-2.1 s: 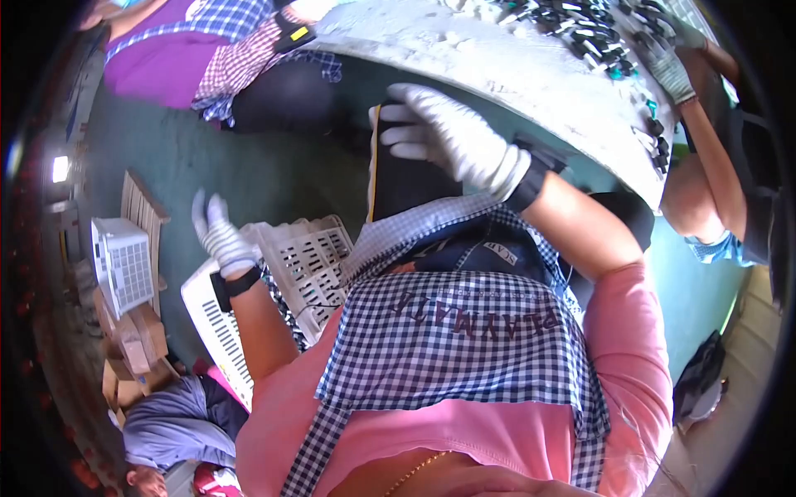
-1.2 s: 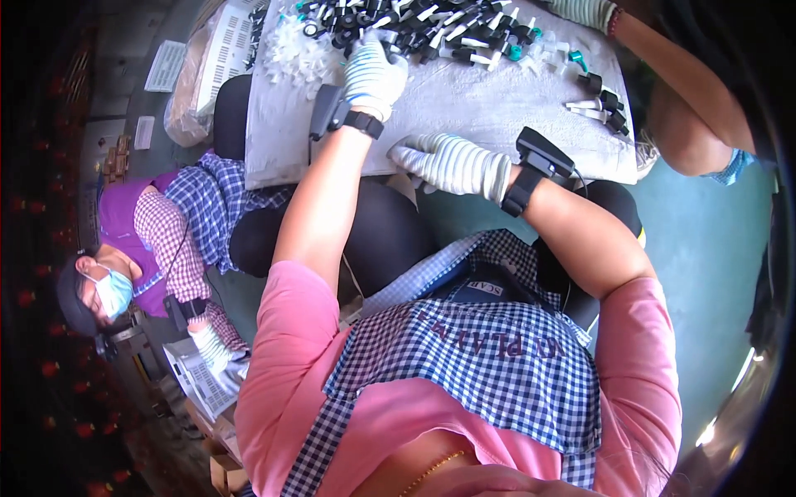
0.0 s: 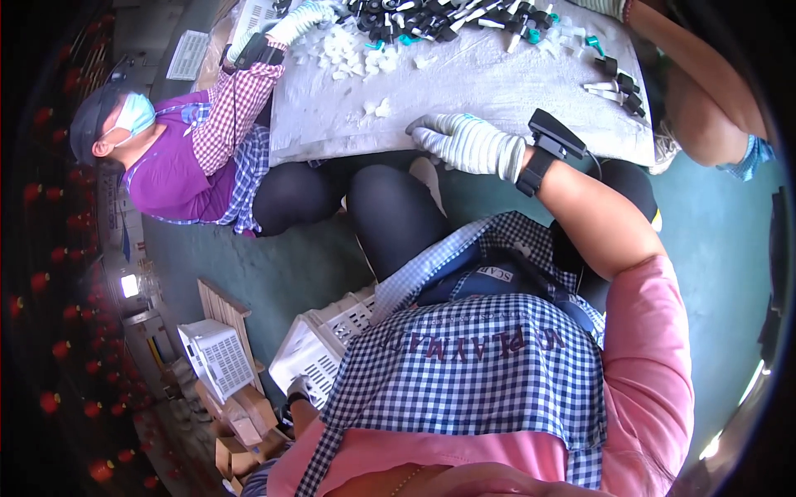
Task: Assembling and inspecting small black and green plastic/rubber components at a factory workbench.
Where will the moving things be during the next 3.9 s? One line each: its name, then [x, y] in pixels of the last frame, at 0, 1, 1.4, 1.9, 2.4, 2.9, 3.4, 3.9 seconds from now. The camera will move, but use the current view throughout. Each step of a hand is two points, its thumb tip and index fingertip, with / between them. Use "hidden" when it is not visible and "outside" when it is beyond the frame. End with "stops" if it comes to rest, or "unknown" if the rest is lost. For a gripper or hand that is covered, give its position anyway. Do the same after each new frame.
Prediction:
black pump with white stem: hidden hidden hidden hidden hidden hidden [419, 39] [433, 53]
left hand: [306, 375]/[311, 382] [433, 78]/[427, 56] [469, 88]/[450, 45] [482, 94]/[480, 59] [475, 78]/[472, 47] [392, 68]/[389, 61] [437, 64]/[424, 43] [431, 65]/[443, 52]
right hand: [417, 136]/[416, 138] [536, 8]/[582, 5] [460, 30]/[494, 1] [519, 4]/outside [465, 30]/[480, 6] [498, 40]/[495, 30] [453, 85]/[453, 77] [469, 69]/[469, 75]

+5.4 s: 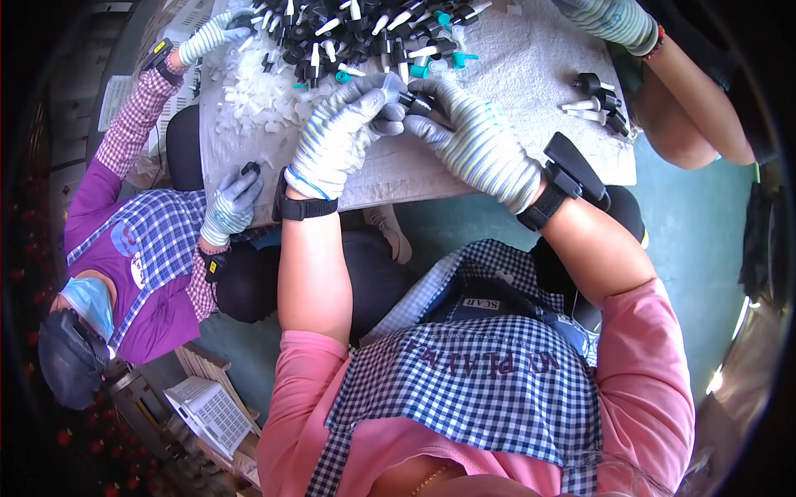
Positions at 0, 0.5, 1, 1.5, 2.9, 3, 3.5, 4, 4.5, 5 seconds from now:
black pump with white stem: [419, 104] [415, 113] [391, 152] hidden [457, 85] [444, 94] [500, 114] stops
black pump with white stem: hidden hidden hidden hidden [384, 77] [383, 76] [412, 127] [410, 124] stops
left hand: [373, 91]/[392, 83] [365, 98]/[386, 90] [377, 93]/[389, 83] [462, 115]/[432, 119] [400, 86]/[386, 58] [401, 87]/[387, 59] [378, 121]/[385, 102] [347, 105]/[342, 80] [357, 117]/[340, 89] [342, 90]/[348, 78]
right hand: [408, 125]/[415, 86] [412, 134]/[410, 99] [396, 165]/[392, 137] [409, 178]/[403, 160] [453, 102]/[452, 93] [445, 108]/[441, 101] [414, 137]/[397, 152] [411, 141]/[403, 151] [412, 137]/[407, 144] [406, 141]/[406, 148]

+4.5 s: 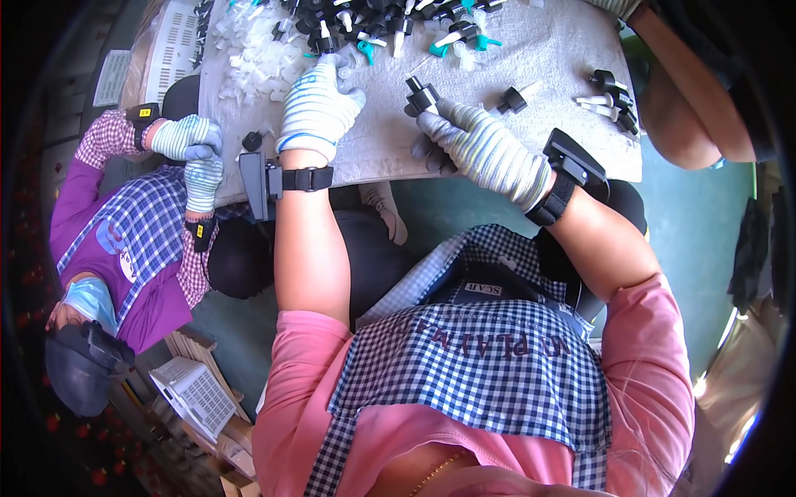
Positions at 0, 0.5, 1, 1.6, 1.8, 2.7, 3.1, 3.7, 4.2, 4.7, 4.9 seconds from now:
black pump with white stem: [422, 98] [417, 102] [410, 101] [408, 99] [407, 99] [412, 98] [395, 125] [405, 112] [413, 102] [455, 102] [480, 91]
translucent white nozzle head: hidden [355, 68] [388, 79] [388, 77] [387, 77] [391, 79] [364, 125] hidden hidden [427, 97] [453, 80]
left hand: [359, 92]/[341, 61] [347, 64]/[353, 51] [379, 72]/[381, 49] [387, 72]/[388, 53] [385, 72]/[387, 54] [372, 68]/[376, 43] [338, 54]/[343, 33] [450, 99]/[416, 115] [387, 59]/[411, 85] [441, 83]/[455, 59] [468, 103]/[472, 77]
right hand: [422, 118]/[413, 123] [416, 122]/[412, 127] [411, 120]/[409, 127] [413, 118]/[403, 127] [413, 117]/[397, 130] [409, 114]/[395, 106] [393, 146]/[386, 113] [398, 171]/[393, 151] [397, 154]/[396, 126] [453, 124]/[453, 82] [470, 109]/[470, 66]

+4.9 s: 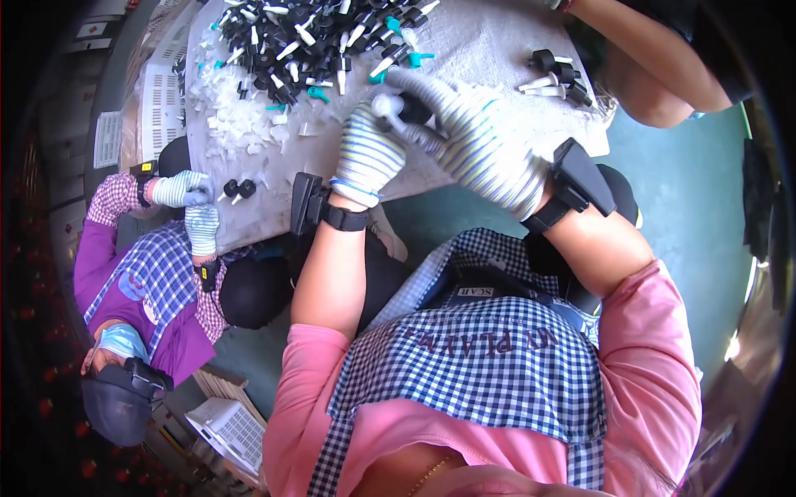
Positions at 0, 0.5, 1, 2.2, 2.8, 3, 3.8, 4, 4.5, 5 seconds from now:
black pump with white stem: hidden hidden [368, 125] [377, 158] hidden hidden [455, 76] [467, 86] [476, 77] [485, 68]
black pump with white stem: [414, 108] [438, 85] [420, 115] [396, 166] hidden hidden [462, 88] [471, 97] hidden hidden
black pump with white stem: hidden hidden hidden [394, 57] [394, 57] [394, 57] [394, 57] [394, 57] [394, 57] [393, 77]
translucent white nozzle head: [387, 106] [409, 111] [428, 117] [402, 177] hidden hidden [461, 90] [466, 99] hidden hidden
left hand: [419, 118]/[418, 93] [457, 126]/[454, 105] [402, 111]/[394, 108] [363, 76]/[395, 104] [461, 104]/[427, 125] [455, 104]/[424, 127] [399, 89]/[399, 74] [366, 93]/[361, 81] [354, 107]/[346, 89] [346, 111]/[345, 96]
right hand: [409, 127]/[400, 88] [427, 101]/[431, 66] [408, 136]/[403, 109] [386, 172]/[374, 139] [399, 187]/[400, 155] [398, 185]/[397, 150] [441, 100]/[455, 85] [465, 100]/[480, 92] [436, 82]/[440, 37] [393, 92]/[387, 74]

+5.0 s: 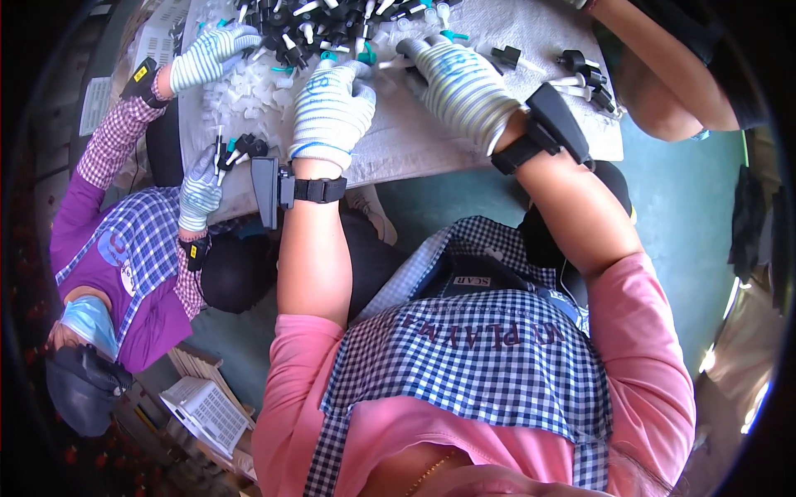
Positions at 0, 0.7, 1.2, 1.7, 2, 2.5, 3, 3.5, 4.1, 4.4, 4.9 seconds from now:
black pump with white stem: [415, 57] [388, 63] [391, 61] [392, 60] [391, 71] [393, 101] hidden hidden hidden hidden [414, 101]
left hand: [363, 84]/[364, 69] [345, 60]/[348, 50] [342, 58]/[349, 51] [345, 59]/[343, 48] [353, 61]/[350, 51] [342, 64]/[353, 62] [429, 97]/[410, 101] [448, 92]/[412, 104] [436, 104]/[402, 121] [426, 104]/[395, 119] [329, 61]/[342, 67]
right hand: [414, 71]/[411, 53] [395, 67]/[396, 62] [395, 73]/[410, 62] [393, 72]/[402, 52] [389, 92]/[392, 56] [383, 123]/[376, 93] [389, 160]/[381, 144] [371, 168]/[360, 151] [372, 174]/[362, 160] [368, 171]/[362, 162] [403, 118]/[420, 104]

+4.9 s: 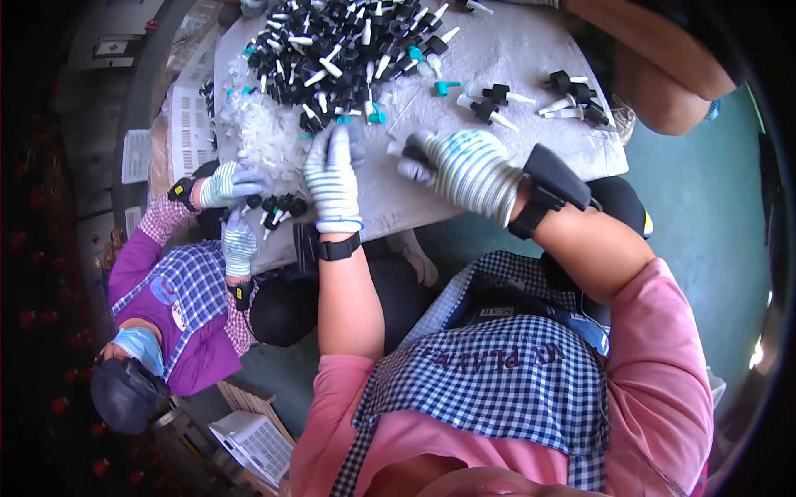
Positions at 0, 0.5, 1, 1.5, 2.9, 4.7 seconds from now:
black pump with white stem: [415, 149] [433, 114] hidden hidden hidden [433, 134]
black pump with teal tip: hidden hidden [367, 117] [390, 137] [396, 141] [402, 173]
left hand: [333, 124]/[348, 126] [390, 108]/[370, 85] [387, 129]/[365, 109] [417, 142]/[399, 108] [368, 142]/[371, 115] [370, 124]/[396, 128]
right hand: [406, 168]/[422, 151] [431, 144]/[434, 128] [417, 144]/[417, 127] [401, 118]/[398, 96] [393, 160]/[393, 127] [401, 190]/[388, 151]

